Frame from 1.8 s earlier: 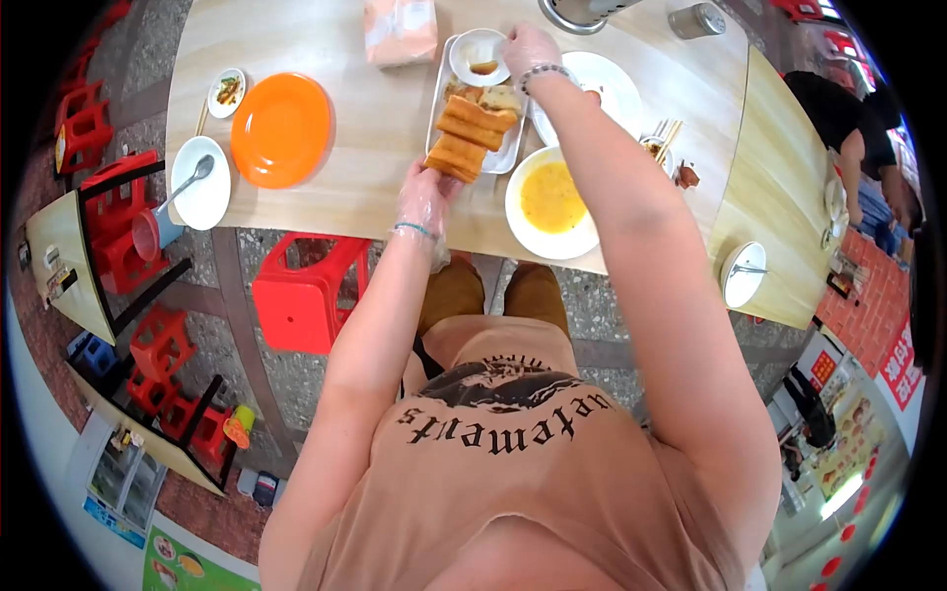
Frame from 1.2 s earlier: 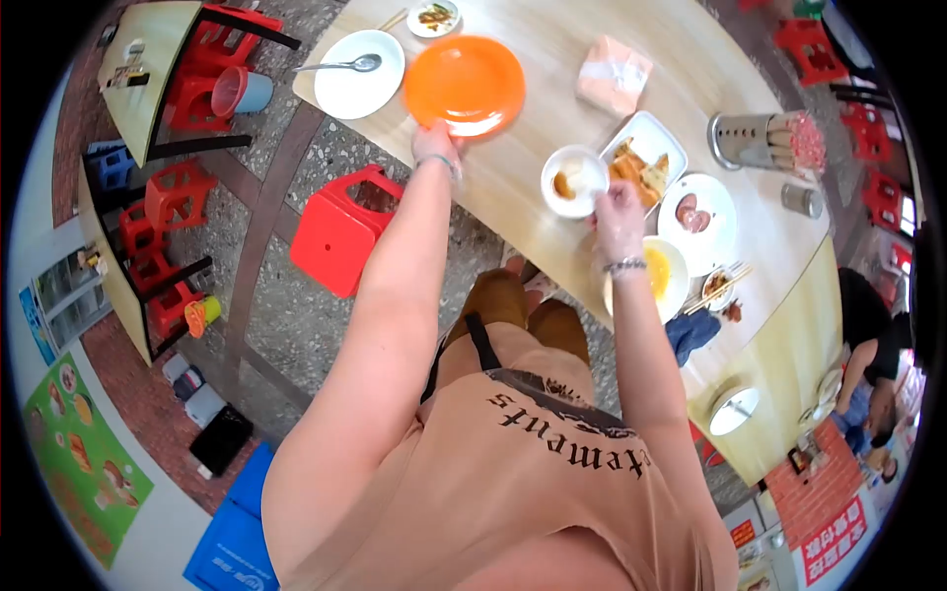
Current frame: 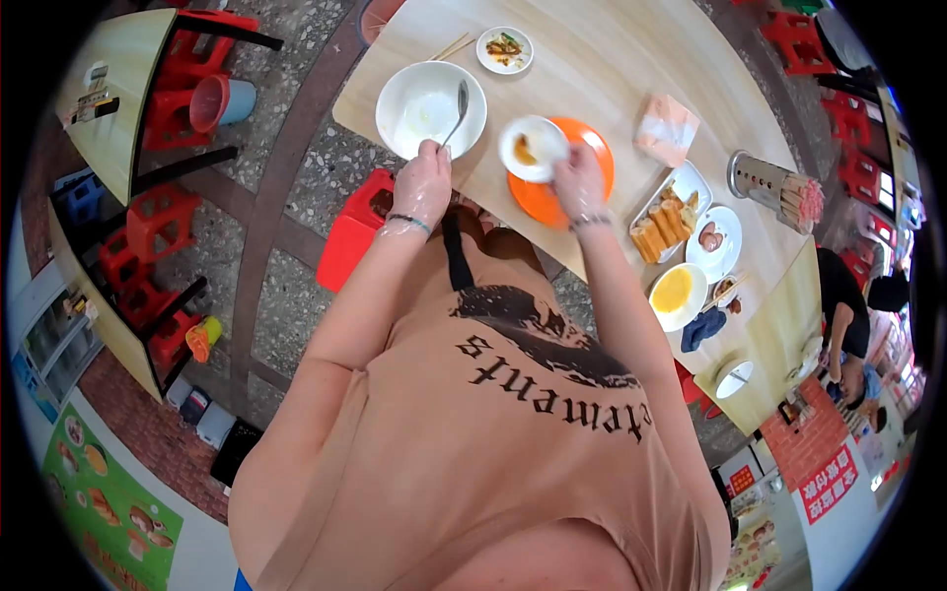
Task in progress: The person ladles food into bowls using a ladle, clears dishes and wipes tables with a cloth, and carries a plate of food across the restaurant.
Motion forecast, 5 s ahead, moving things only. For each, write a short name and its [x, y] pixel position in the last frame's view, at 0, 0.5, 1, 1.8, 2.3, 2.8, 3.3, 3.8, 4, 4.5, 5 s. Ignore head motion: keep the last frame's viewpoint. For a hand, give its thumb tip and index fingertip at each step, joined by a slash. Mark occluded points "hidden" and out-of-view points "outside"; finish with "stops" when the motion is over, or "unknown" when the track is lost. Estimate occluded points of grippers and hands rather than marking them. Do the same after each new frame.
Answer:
small white dish with brown sauce: [533, 148] [427, 114] [427, 114] [428, 118] [483, 118] [533, 167] [476, 111] hidden hidden hidden [461, 83]
orange plate: [562, 173] [562, 173] [562, 173] [562, 173] [570, 171] [587, 183] stops
empty white bowl: [431, 111] [431, 111] [431, 111] [437, 108] [505, 114] [563, 178] [499, 113] [470, 79] stops
metal spoon: [456, 117] [402, 124] [401, 117] [398, 151] [446, 155] [493, 206] [435, 141] [435, 141] [435, 141] [464, 155] [451, 141]
small white dish with pickles and greens: [505, 50] [503, 50] [473, 76] [427, 112] [481, 112] [530, 163] [472, 108] [463, 92] [468, 100] [475, 100] [465, 79]
pair of wooden chopsticks: [451, 47] [451, 47] [425, 16] hidden hidden hidden hidden hidden hidden hidden hidden
white bowl with yellow soup: [678, 295] [678, 295] [678, 295] [678, 295] [678, 295] [675, 296] [637, 262] [540, 145] [529, 134] [531, 130] [549, 135]
left hand: [440, 152]/[430, 156] [405, 84]/[396, 83] [412, 26]/[413, 28] [392, 103]/[403, 98] [450, 116]/[458, 103] [499, 180]/[502, 161] [439, 120]/[443, 100] [448, 83]/[445, 68] [460, 94]/[448, 83] [457, 90]/[452, 89] [435, 69]/[440, 74]
right hand: [557, 161]/[558, 153] [517, 67]/[527, 80] [495, 86]/[499, 101] [535, 141]/[550, 150] [587, 210]/[584, 214] [653, 319]/[654, 312] [640, 303]/[640, 289] [562, 191]/[565, 176] [552, 180]/[557, 162] [556, 176]/[563, 158] [577, 181]/[580, 166]

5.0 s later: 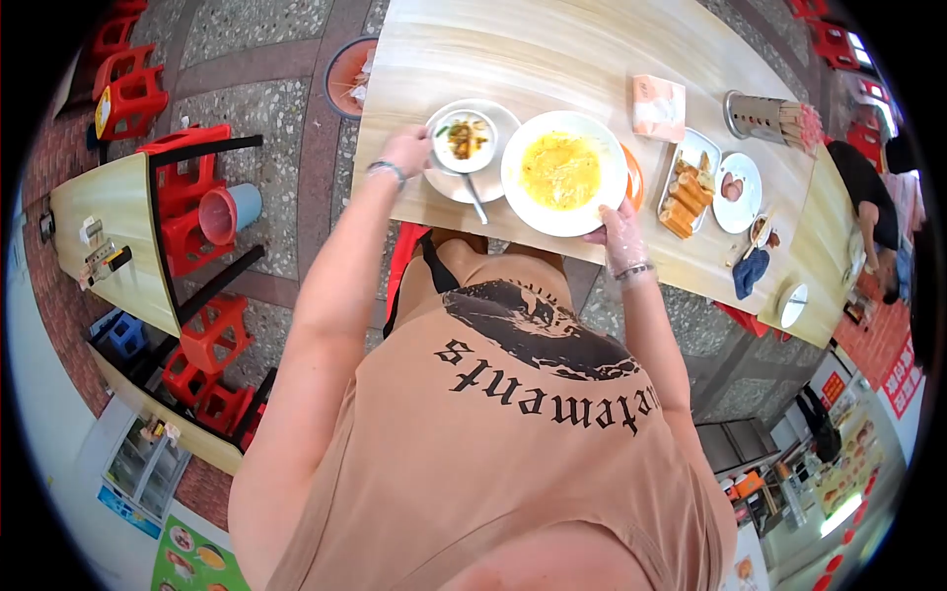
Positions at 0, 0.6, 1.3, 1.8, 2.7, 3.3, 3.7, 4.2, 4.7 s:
small white dish with brown sauce: [462, 145] [441, 156] [613, 203] [641, 207] [642, 175] stops
empty white bowl: [475, 160] hidden hidden hidden hidden hidden hidden hidden [603, 238]
metal spoon: [473, 197] [442, 212] [605, 252] [626, 252] [652, 225] stops
small white dish with pickles and greens: [463, 139] [441, 152] [616, 200] [644, 206] [636, 173] stops
white bowl with yellow soup: [562, 173] [483, 152] [487, 152] [521, 167] [599, 196] [599, 196] [599, 196] [600, 195] [610, 197]
pair of wooden chopsticks: [758, 236] [758, 236] [758, 236] [758, 236] [765, 235] hidden hidden hidden [710, 275]
empty white bowl: [792, 304] [792, 304] [792, 304] [792, 304] [792, 304] [792, 304] [792, 304] [780, 321] [678, 279]
metal spoon: [796, 301] [796, 301] [796, 301] [796, 301] [796, 301] [796, 301] [792, 303] [780, 316] [683, 272]
left hand: [433, 141]/[438, 142] [410, 150]/[416, 152] [480, 128]/[464, 98] [479, 161]/[483, 140] [528, 151]/[507, 127] [650, 211]/[622, 176] [573, 208]/[545, 179] [561, 194]/[544, 183] [568, 183]/[555, 174]
right hand: [601, 206]/[599, 187] [526, 164]/[524, 154] [622, 208]/[622, 195] [649, 214]/[648, 204] [760, 271]/[762, 271] [781, 290]/[778, 287] [779, 310]/[778, 302] [769, 340]/[766, 338] [687, 306]/[683, 300]

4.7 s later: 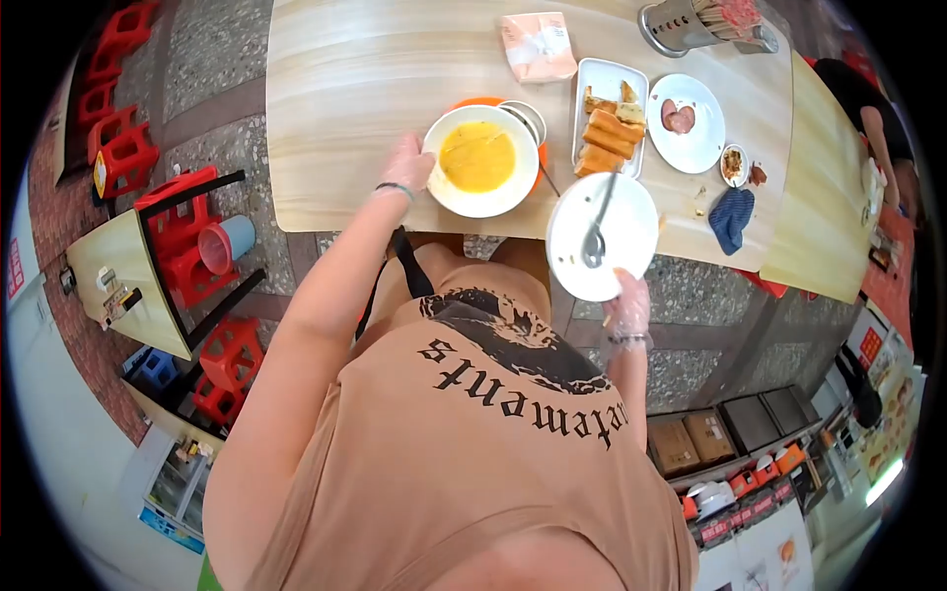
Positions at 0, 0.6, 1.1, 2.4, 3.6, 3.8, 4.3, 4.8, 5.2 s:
white bowl with yellow soup: [479, 160] [475, 156] [373, 131] [269, 174] [209, 146] [197, 153] [365, 167] [474, 160] [460, 165]
pair of wooden chopsticks: [660, 226] [637, 224] [577, 169] [302, 98] [227, 105] [222, 93] hidden hidden hidden
empty white bowl: [602, 236] [567, 231] [509, 193] [485, 159] [485, 159] [485, 159] [485, 159] hidden hidden
metal spoon: [599, 226] [567, 221] [507, 180] [430, 143] [430, 143] [430, 143] [463, 138] [497, 144] [467, 145]
left hand: [430, 158]/[420, 153] [427, 147]/[434, 136] [317, 144]/[328, 122] [250, 224]/[266, 198] [208, 166]/[210, 160] [194, 182]/[200, 169] [314, 189]/[332, 169] [422, 170]/[407, 164] [418, 81]/[394, 72]
right hand: [618, 268]/[617, 261] [595, 264]/[592, 259] [545, 219]/[545, 209] [307, 135]/[318, 134] [207, 122]/[220, 111] [207, 136]/[226, 108] [453, 144]/[462, 146] [535, 157]/[542, 157] [732, 219]/[749, 213]

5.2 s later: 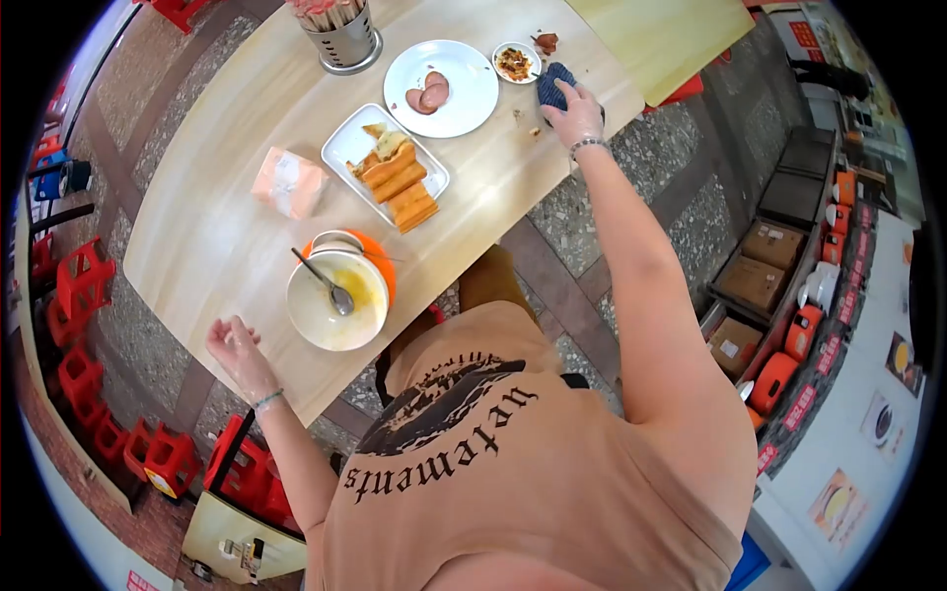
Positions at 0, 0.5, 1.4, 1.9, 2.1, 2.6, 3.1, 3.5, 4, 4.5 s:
blue cloth: [558, 89] [584, 32] [521, 85] [502, 134] [544, 87] [500, 180] [545, 135] [507, 202] [496, 171] [588, 77]
small white dish with chili relish: [516, 62] [515, 61] [533, 215] [515, 245] [515, 232] [518, 219] [522, 220] [523, 221] [514, 229] [506, 239]
brown eggshell scraps: [546, 43] [546, 43] [513, 116] [513, 167] [514, 163] [522, 206] [525, 217] [526, 218] [517, 227] [505, 235]
left hand: [235, 319]/[224, 322] [510, 53]/[506, 44] [528, 221]/[522, 215] [518, 258]/[508, 248] [516, 247]/[501, 239] [520, 238]/[505, 229] [525, 240]/[515, 229] [525, 240]/[513, 228] [516, 249]/[504, 238] [510, 243]/[500, 232]
right hand: [552, 107]/[559, 84] [601, 38]/[599, 16] [522, 97]/[501, 80] [528, 139]/[501, 133] [569, 88]/[548, 72] [525, 179]/[509, 180] [561, 130]/[545, 123] [539, 205]/[522, 206] [523, 183]/[507, 179] [601, 77]/[604, 56]

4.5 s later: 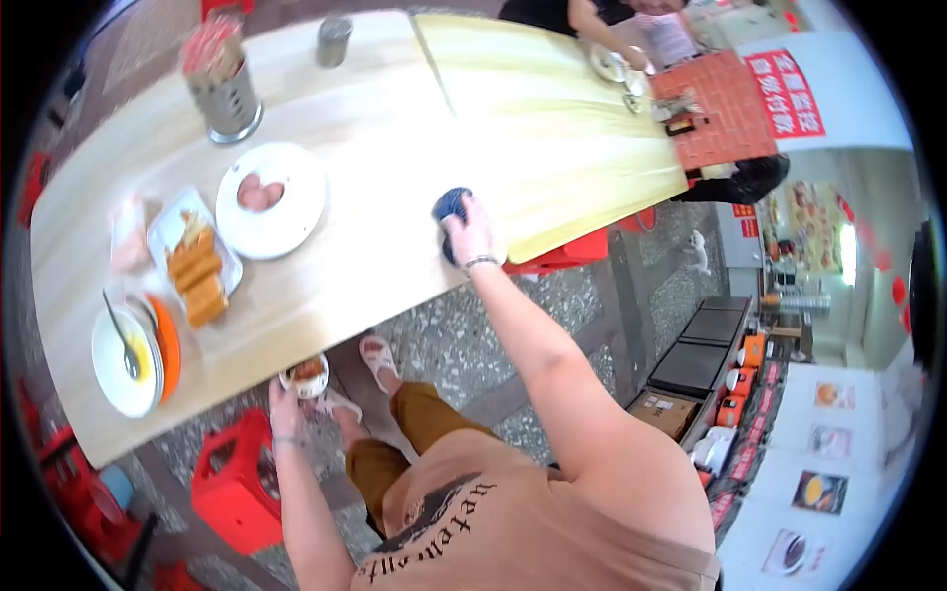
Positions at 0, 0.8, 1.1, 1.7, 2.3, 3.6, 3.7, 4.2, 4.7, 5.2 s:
blue cloth: [451, 219] [305, 338] [322, 283] [299, 317] [234, 359] [234, 350] [238, 351] [237, 348] [92, 373] [225, 345]
small white dish with chili relish: [305, 374] [285, 400] [231, 452] [112, 424] [48, 394] [65, 340] [80, 322] [105, 316] stops
brown eggshell scraps: [306, 369] [298, 389] [245, 435] [120, 416] [57, 385] hidden hidden hidden hidden hidden
left hand: [294, 380]/[290, 365] [272, 413]/[269, 397] [222, 463]/[222, 447] [113, 446]/[110, 426] [45, 403]/[45, 395] [60, 346]/[55, 324] [73, 327]/[71, 303] [98, 325]/[107, 316] [46, 347]/[68, 331] [124, 417]/[121, 363]
right hand: [455, 218]/[466, 193] [316, 341]/[296, 320] [326, 294]/[322, 270] [246, 330]/[253, 309] [220, 358]/[239, 318] [226, 359]/[246, 325] [229, 360]/[249, 324] [240, 352]/[255, 324] [87, 369]/[102, 337] [233, 316]/[235, 313]

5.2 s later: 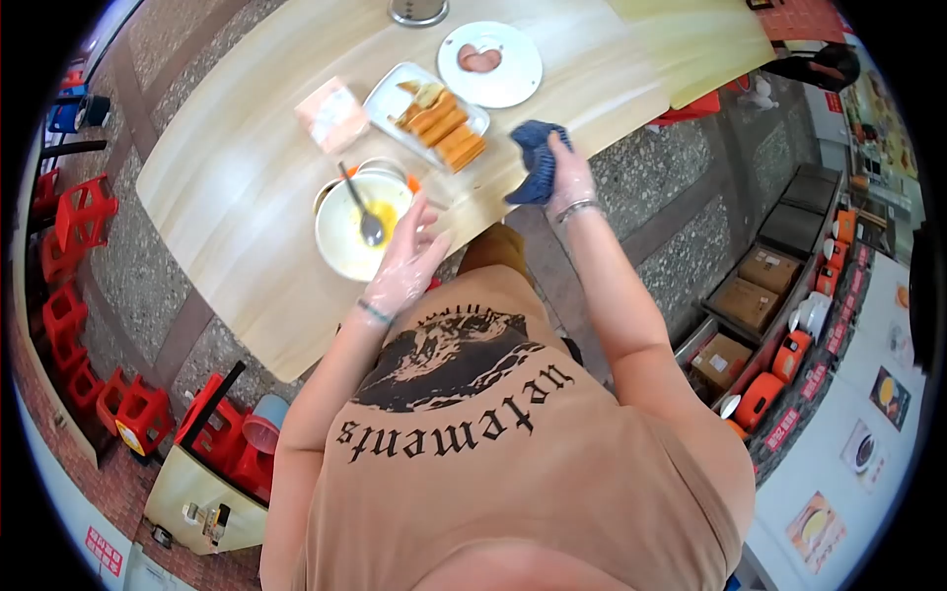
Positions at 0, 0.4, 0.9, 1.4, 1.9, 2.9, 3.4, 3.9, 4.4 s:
blue cloth: [536, 160] [584, 51] [564, 99] [444, 165] [360, 143] [457, 186] [453, 190] [417, 246] [506, 172]
white rectangular tray of fried dough: [428, 117] [428, 117] [424, 108] [438, 95] stops
red plastic stool: [394, 361] [394, 361] [394, 361] [394, 361] [394, 361] [426, 359] [411, 342] [428, 280] [428, 280]
left hand: [446, 242]/[419, 199] [468, 185]/[447, 190] [415, 145]/[418, 147] [447, 241]/[442, 243] [365, 269]/[357, 257] [448, 406]/[446, 407] [419, 384]/[418, 385] [443, 323]/[428, 325] [368, 343]/[358, 336]
right hand: [551, 133]/[542, 134] [586, 30]/[595, 21] [567, 108]/[558, 84] [443, 184]/[434, 152] [384, 157]/[358, 144] [461, 223]/[454, 196] [462, 221]/[451, 201] [443, 264]/[420, 261] [515, 181]/[502, 161]

